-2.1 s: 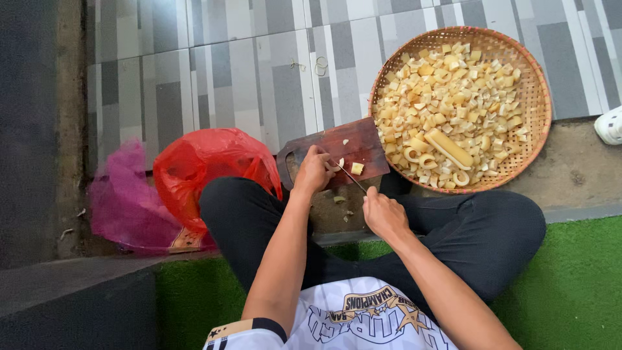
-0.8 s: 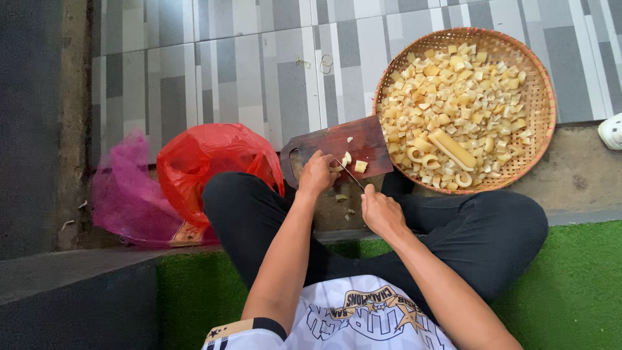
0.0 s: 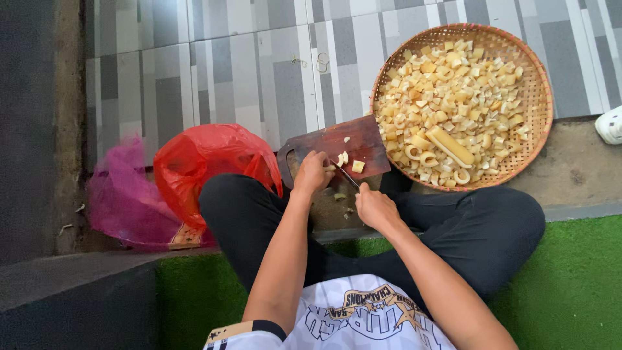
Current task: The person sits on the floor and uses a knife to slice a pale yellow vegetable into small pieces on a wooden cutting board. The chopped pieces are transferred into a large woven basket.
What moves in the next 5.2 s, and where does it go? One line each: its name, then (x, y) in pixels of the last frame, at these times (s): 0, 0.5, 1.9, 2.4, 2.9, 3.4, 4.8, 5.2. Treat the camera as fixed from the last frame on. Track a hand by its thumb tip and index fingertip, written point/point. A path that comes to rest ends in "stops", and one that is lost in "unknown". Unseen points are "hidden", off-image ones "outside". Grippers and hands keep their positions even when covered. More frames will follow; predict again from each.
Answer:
knife with white handle: (355, 184) (380, 169) (544, 154) (532, 148) (402, 168) (368, 169) (360, 174) (357, 177)
pale yellow vegetable ring: hidden hidden hidden (440, 154) (338, 166) (337, 161) stops
left hand: (332, 175)/(327, 164) (370, 170)/(349, 139) (426, 160)/(430, 150) (439, 162)/(441, 157) (345, 177)/(348, 170) (334, 172)/(343, 149) (335, 172)/(335, 146) (337, 172)/(334, 152)
right hand: (357, 196)/(366, 198) (374, 176)/(383, 178) (526, 159)/(513, 173) (509, 153)/(504, 163) (399, 171)/(402, 180) (372, 182)/(376, 181) (365, 187)/(372, 189) (361, 191)/(368, 190)

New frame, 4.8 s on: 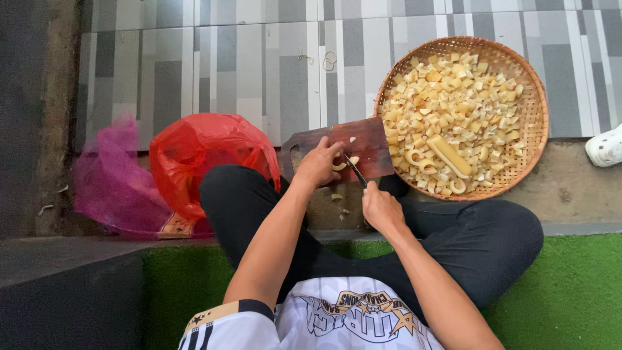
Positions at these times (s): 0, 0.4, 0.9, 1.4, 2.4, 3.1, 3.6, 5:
knife with white handle: (362, 179) (358, 182) (357, 182) (359, 178) (356, 181) (353, 180) (354, 184) (366, 160)
left hand: (337, 175)/(339, 148) (338, 175)/(338, 154) (337, 173)/(337, 153) (333, 172)/(335, 158) (333, 172)/(333, 163) (332, 166)/(330, 162) (332, 169)/(329, 158) (358, 168)/(350, 156)
right hand: (365, 192)/(372, 195) (361, 196)/(368, 196) (361, 196)/(367, 194) (362, 191)/(369, 194) (359, 194)/(365, 194) (357, 194)/(363, 193) (353, 192)/(362, 195) (358, 166)/(355, 162)

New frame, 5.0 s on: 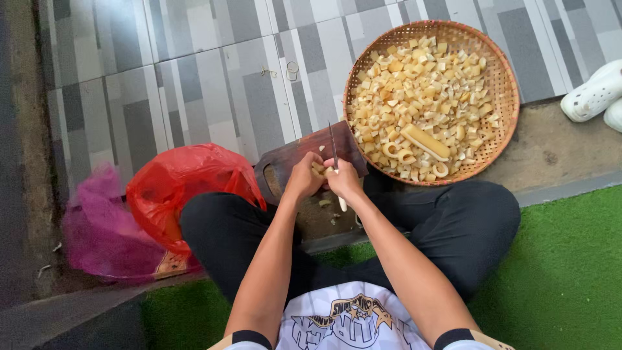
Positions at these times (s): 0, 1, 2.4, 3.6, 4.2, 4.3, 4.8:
knife with white handle: (336, 163) (449, 89) (357, 150) (333, 178) stops
pale yellow vegetable ring: (391, 150) (391, 150) (320, 162) (316, 161) (310, 164) stops
left hand: (329, 173)/(319, 163) (410, 103)/(397, 81) (322, 176)/(319, 153) (318, 170)/(315, 150) (309, 174)/(307, 154) stops
right hand: (329, 171)/(326, 167) (436, 98)/(437, 78) (362, 157)/(364, 155) (338, 191)/(343, 187) (333, 190)/(339, 187) stops

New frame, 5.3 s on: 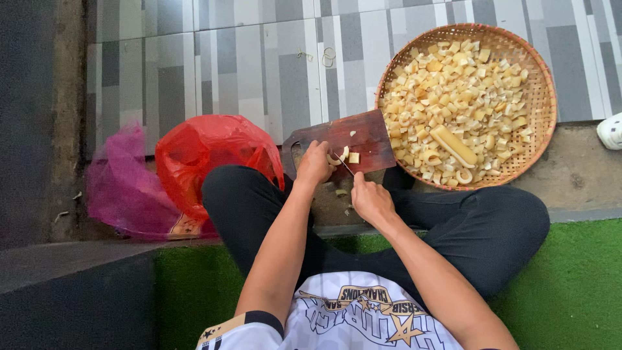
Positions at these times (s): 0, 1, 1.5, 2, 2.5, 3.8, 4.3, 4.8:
knife with white handle: (352, 172) (350, 174) (346, 172) (347, 175) (356, 152) (368, 165) (386, 163) (476, 114)
handful of chopped vegetable pieces: (350, 156) (350, 156) (350, 156) (350, 156) (342, 158) (355, 161) (376, 155) hidden
left hand: (331, 168)/(328, 154) (326, 165)/(326, 157) (328, 164)/(325, 158) (329, 162)/(324, 159) (339, 172)/(339, 142) (355, 170)/(352, 156) (370, 160)/(373, 150) (436, 114)/(429, 92)
right hand: (355, 186)/(362, 185) (352, 186)/(359, 184) (349, 186)/(356, 183) (349, 188)/(355, 186) (358, 161)/(355, 150) (362, 161)/(356, 155) (382, 158)/(382, 149) (469, 104)/(468, 96)

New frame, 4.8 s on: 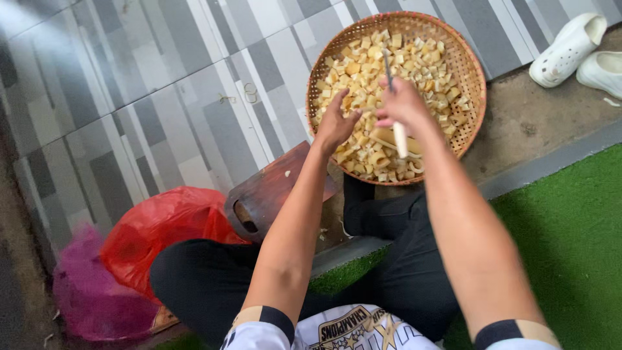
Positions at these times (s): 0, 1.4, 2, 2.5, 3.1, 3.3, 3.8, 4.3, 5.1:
knife with white handle: (395, 101) (314, 179) (295, 197) (297, 197) (290, 198) (288, 198) (290, 198) (294, 194) (289, 199)
left hand: (360, 111)/(347, 90) (280, 200)/(281, 186) (278, 189)/(276, 186) (277, 193)/(273, 187) (267, 192)/(270, 175) (268, 195)/(269, 176) (270, 196)/(267, 176) (267, 198)/(265, 188) (270, 195)/(266, 189)
right hand: (384, 95)/(383, 85) (320, 186)/(325, 183) (304, 212)/(310, 207) (303, 209)/(309, 205) (297, 212)/(302, 207) (295, 212)/(300, 207) (296, 212)/(303, 207) (297, 206)/(304, 202) (295, 212)/(302, 206)

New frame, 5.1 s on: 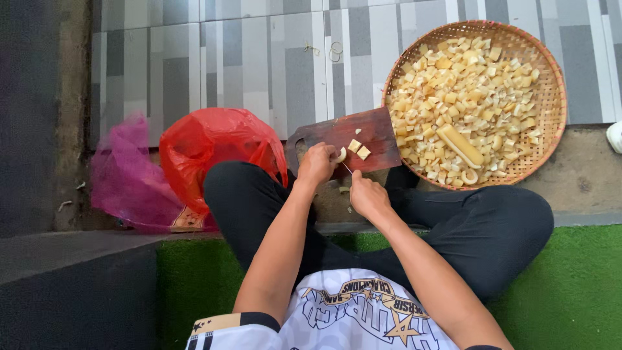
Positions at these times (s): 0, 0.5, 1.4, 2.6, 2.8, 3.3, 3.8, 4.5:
knife with white handle: (352, 173) (392, 177) (471, 136) (553, 112) (551, 110) (559, 110) (543, 112) (412, 135)
long pale yellow vegetable stalk: (460, 146) (460, 146) (460, 146) (460, 146) (460, 146) (460, 146) (424, 147) (363, 149)
left hand: (335, 163)/(334, 156) (375, 167)/(356, 133) (363, 156)/(361, 147) (423, 136)/(402, 121) (409, 134)/(397, 127) (450, 132)/(447, 127) (462, 173)/(463, 162) (343, 166)/(344, 140)
right hand: (354, 186)/(361, 184) (385, 170)/(388, 174) (463, 135)/(459, 146) (542, 110)/(531, 113) (541, 105)/(530, 114) (548, 105)/(539, 109) (535, 110)/(532, 111) (412, 149)/(412, 138)

